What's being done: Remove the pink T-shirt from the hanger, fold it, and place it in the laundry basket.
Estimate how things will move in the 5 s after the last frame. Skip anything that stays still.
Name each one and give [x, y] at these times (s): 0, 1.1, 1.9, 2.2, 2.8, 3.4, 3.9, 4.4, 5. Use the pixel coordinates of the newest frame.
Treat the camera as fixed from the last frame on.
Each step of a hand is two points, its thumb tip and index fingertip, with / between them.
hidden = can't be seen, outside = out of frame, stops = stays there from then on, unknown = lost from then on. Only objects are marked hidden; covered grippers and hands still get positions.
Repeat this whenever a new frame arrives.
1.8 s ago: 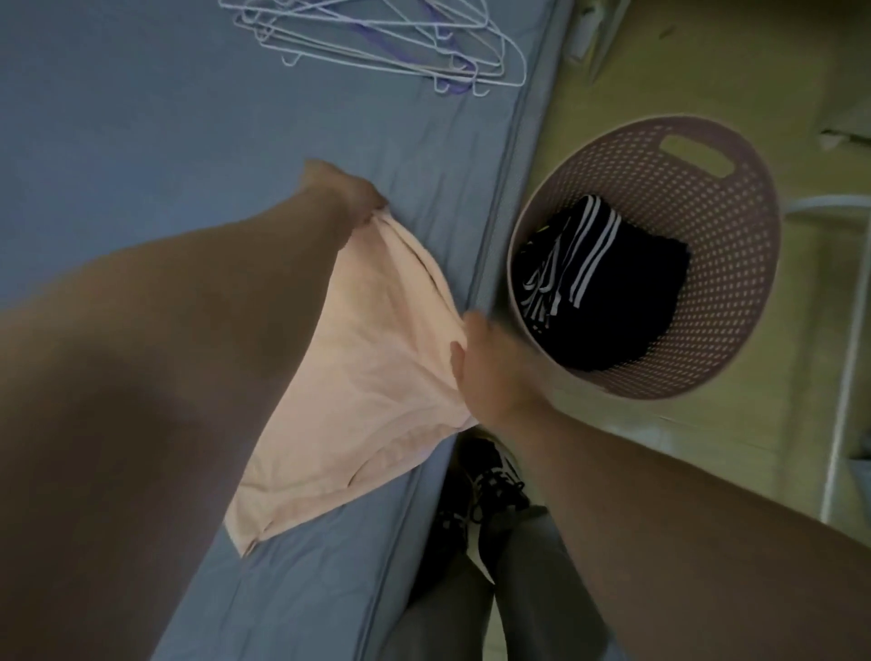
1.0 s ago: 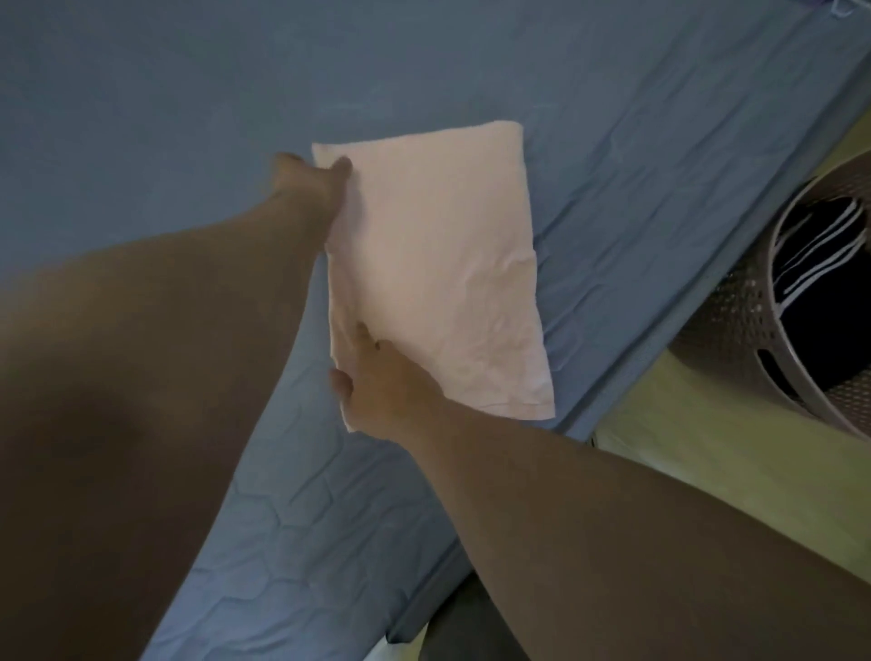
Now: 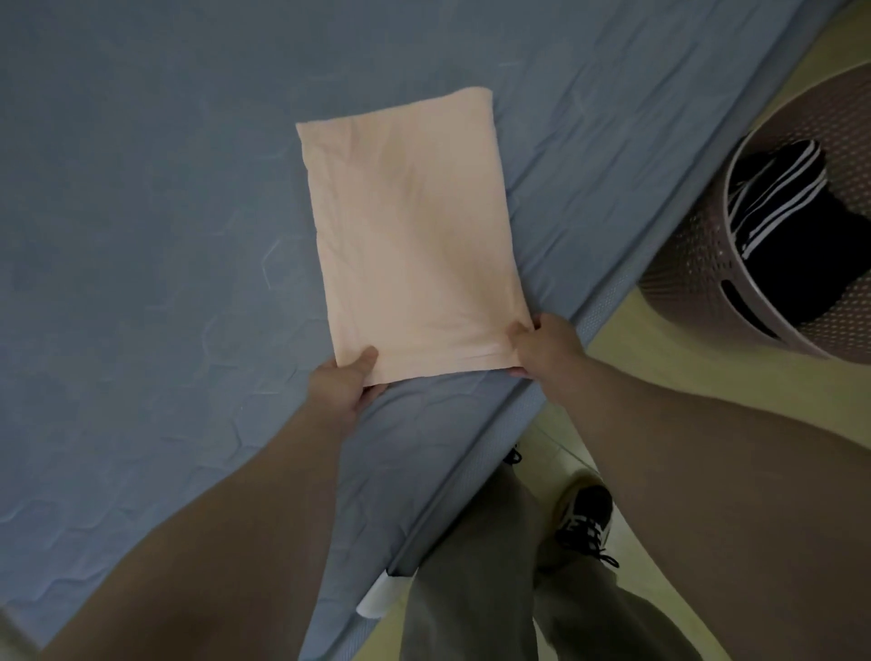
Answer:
pink T-shirt: [415, 238] [442, 281] [623, 181] outside [829, 212] [838, 206] [834, 205] [834, 212] [847, 209]
left hand: [376, 351]/[369, 354] [352, 223]/[356, 241] [567, 126]/[524, 158] outside/[814, 92] [812, 147]/[775, 155] [788, 237]/[849, 207] [788, 189]/[868, 180] [799, 212]/[849, 189] [848, 187]/outside
right hand: [513, 324]/[516, 329] [502, 237]/[507, 231] [784, 144]/[767, 183] outside outside [818, 285]/[848, 263] [826, 291]/[854, 257] [830, 268]/[858, 231] outside

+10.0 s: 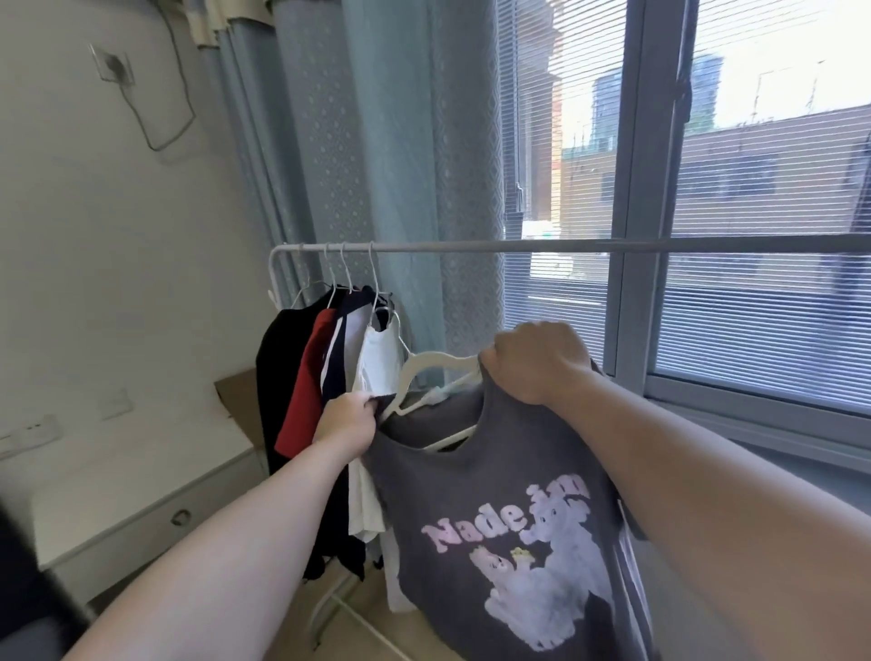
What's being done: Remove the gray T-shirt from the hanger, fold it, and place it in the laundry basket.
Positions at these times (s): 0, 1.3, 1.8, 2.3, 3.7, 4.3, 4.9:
gray printed T-shirt: [504, 525] [331, 550] [305, 556] [205, 660] outside outside outside
cream plastic hanger: [438, 388] [251, 418] [246, 404] [208, 470] [10, 643] outside outside
left hand: [364, 400]/[377, 416] [197, 380]/[215, 398] [145, 379]/[171, 392] [111, 415]/[129, 439] outside outside outside
right hand: [492, 341]/[507, 353] [414, 370]/[423, 390] [357, 416]/[356, 430] [311, 361]/[298, 397] [106, 579]/[102, 596] outside outside

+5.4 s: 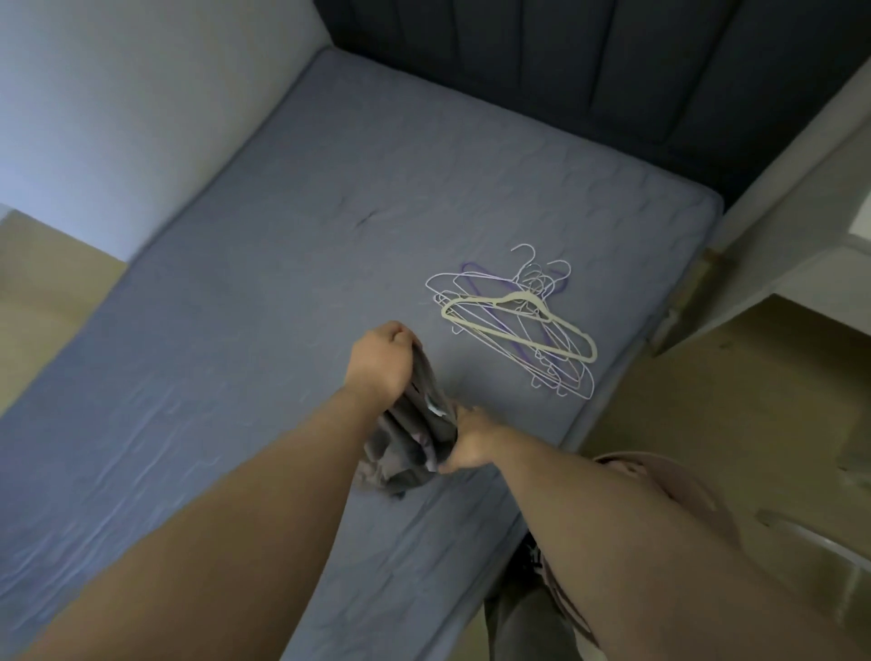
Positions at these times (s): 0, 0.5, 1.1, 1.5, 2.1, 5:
gray printed T-shirt: [408, 429] [230, 569] outside outside outside outside
left hand: [398, 340]/[421, 351] [3, 473]/[37, 460] outside outside outside outside
right hand: [435, 468]/[451, 412] [392, 469]/[393, 456] outside unknown

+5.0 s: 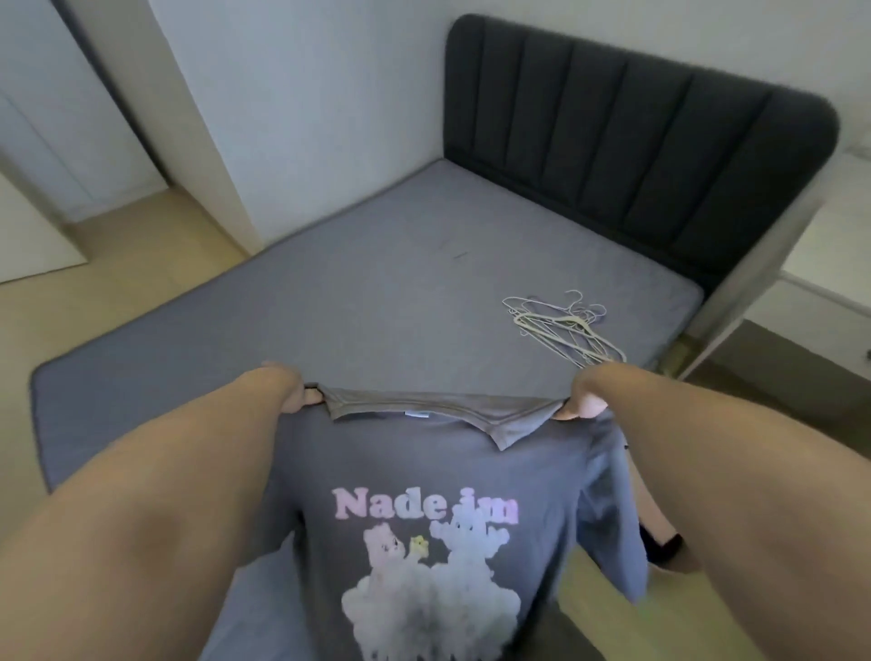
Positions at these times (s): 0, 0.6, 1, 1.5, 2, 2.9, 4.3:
gray printed T-shirt: [429, 545] [451, 429] [454, 443] [483, 436] [490, 439] [460, 438] [433, 461]
left hand: [324, 383]/[299, 372] [399, 342]/[365, 359] [443, 369]/[442, 358] [491, 365]/[493, 365] [525, 379]/[523, 373] [483, 419]/[480, 408] [344, 412]/[335, 429]
right hand: [546, 412]/[576, 399] [504, 340]/[517, 355] [506, 378]/[507, 380] [561, 394]/[566, 401] [546, 405]/[550, 420] [511, 390]/[513, 385] [390, 433]/[386, 413]

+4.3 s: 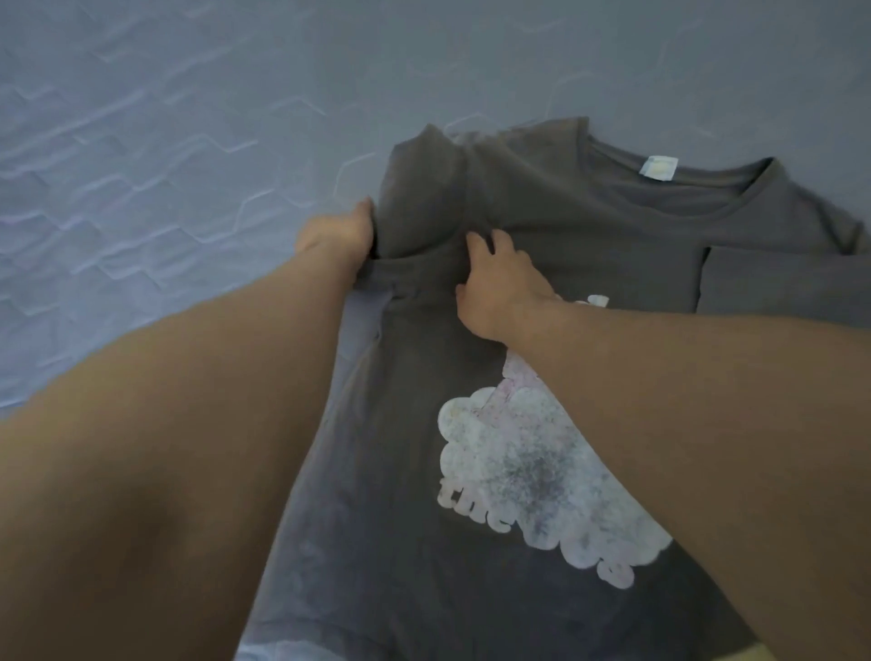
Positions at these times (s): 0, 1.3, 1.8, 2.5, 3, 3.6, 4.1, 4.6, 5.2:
gray printed T-shirt: [544, 395] [577, 395] [579, 402] [591, 396] [640, 313] [578, 462] [555, 477] [566, 497] [650, 503]
left hand: [370, 196]/[350, 230] [516, 278]/[521, 220] [513, 205]/[510, 156] [481, 194]/[485, 185] [535, 36]/[558, 22] [411, 346]/[413, 328] [357, 486]/[359, 450] [369, 579]/[395, 544] [751, 512]/[780, 485]
right hand: [466, 290]/[474, 233] [555, 249]/[552, 229] [800, 283]/[830, 226] [830, 261]/[820, 239] outside [764, 517]/[766, 487] [670, 657]/[660, 614] outside [727, 631]/[781, 618]

